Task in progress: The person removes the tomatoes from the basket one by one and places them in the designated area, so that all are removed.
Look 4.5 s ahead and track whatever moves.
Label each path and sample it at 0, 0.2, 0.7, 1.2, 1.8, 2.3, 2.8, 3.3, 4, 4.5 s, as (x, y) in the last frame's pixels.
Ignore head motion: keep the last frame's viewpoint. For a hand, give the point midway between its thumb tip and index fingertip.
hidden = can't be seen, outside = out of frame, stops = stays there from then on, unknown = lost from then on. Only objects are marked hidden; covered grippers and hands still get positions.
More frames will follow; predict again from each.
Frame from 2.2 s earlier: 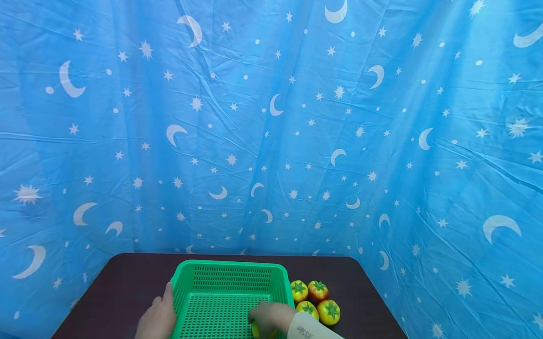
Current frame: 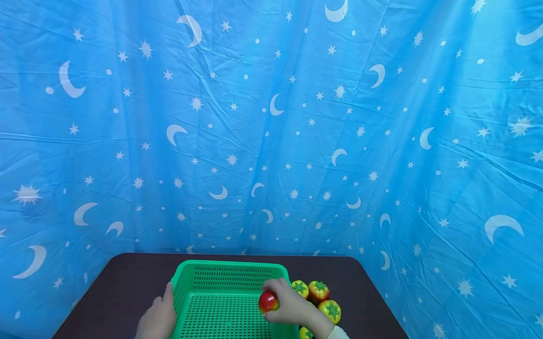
yellow-red tomato: (270, 302) (269, 304) (268, 302) (269, 301) (268, 298) (269, 294) (269, 295) (274, 291) (315, 286) (338, 301)
right hand: (255, 307) (253, 307) (253, 303) (255, 301) (254, 299) (257, 294) (256, 292) (263, 290) (305, 284) (328, 300)

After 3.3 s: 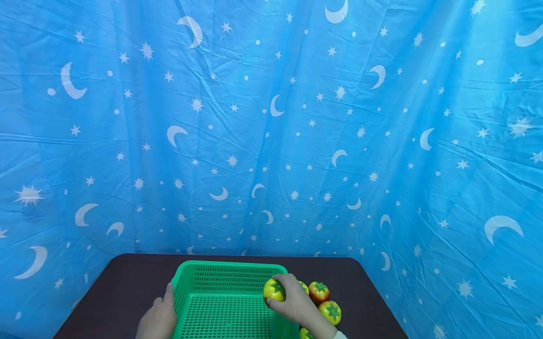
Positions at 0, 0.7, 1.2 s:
yellow-red tomato: (274, 292) (315, 287) (339, 302)
right hand: (263, 291) (305, 285) (329, 301)

